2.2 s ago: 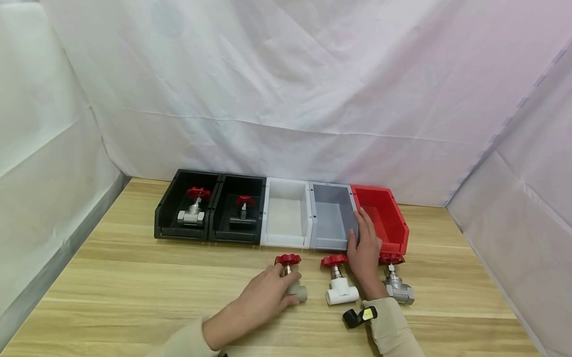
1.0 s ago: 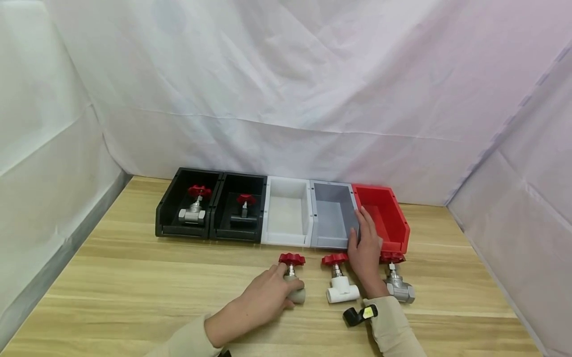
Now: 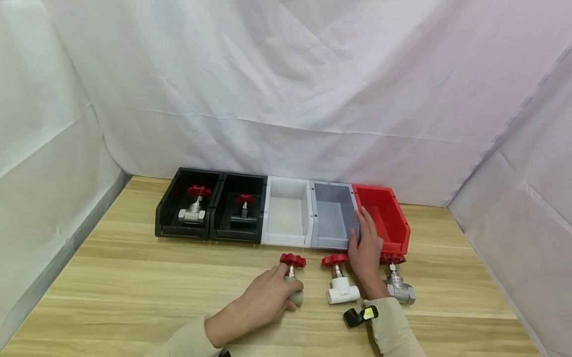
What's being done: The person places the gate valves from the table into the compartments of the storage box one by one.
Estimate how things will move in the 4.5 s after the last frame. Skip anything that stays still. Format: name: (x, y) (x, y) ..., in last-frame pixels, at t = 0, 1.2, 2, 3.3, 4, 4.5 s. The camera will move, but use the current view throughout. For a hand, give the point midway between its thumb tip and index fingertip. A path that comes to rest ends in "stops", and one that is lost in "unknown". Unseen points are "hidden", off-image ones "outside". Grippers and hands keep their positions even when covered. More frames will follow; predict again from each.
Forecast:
beige plastic gate valve with red handwheel: (292, 280) (295, 277) (295, 243) (288, 214) stops
left hand: (299, 302) (302, 298) (304, 261) (299, 224) stops

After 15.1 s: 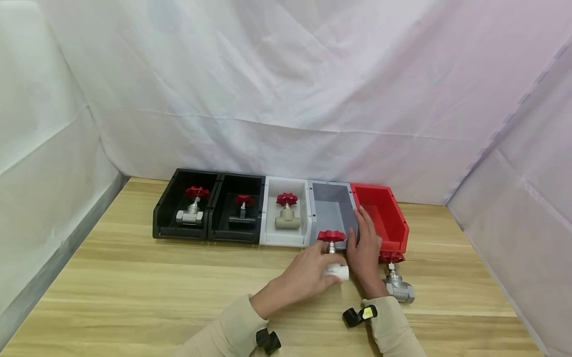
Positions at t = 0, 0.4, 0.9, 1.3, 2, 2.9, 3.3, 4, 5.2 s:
white plastic gate valve with red handwheel: (333, 257) (333, 246) (332, 234) (331, 225) (335, 219) (339, 207) (339, 205) (335, 214) (330, 218)
left hand: (346, 275) (346, 264) (344, 247) (344, 240) (347, 232) (351, 218) (349, 217) (345, 223) (343, 225)

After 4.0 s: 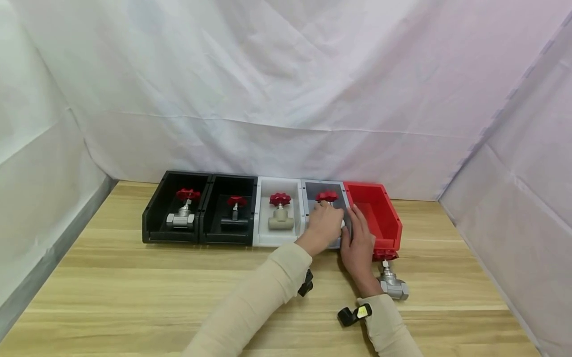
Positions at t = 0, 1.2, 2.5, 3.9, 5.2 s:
left hand: (339, 222) (336, 224) (287, 226) (262, 222) (263, 222)
right hand: (346, 220) (346, 220) (346, 220) (379, 225) (387, 265)

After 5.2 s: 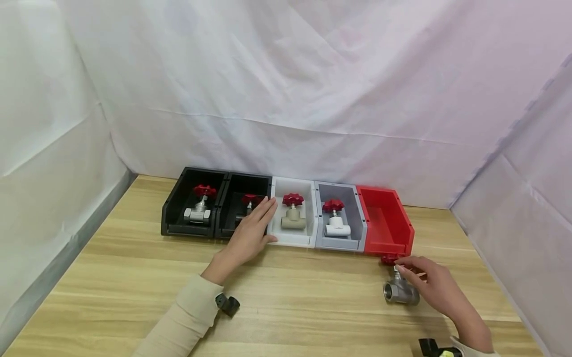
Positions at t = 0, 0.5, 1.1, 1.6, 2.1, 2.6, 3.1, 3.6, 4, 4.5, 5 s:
steel gate valve with red handwheel: (398, 281) (397, 280) (397, 279) (397, 279) (396, 279) (395, 277) (395, 277) (396, 276) (400, 273) (401, 257) (403, 236)
right hand: (398, 269) (388, 284) (388, 295) (389, 294) (389, 294) (388, 294) (389, 295) (390, 294) (392, 290) (394, 275) (395, 254)

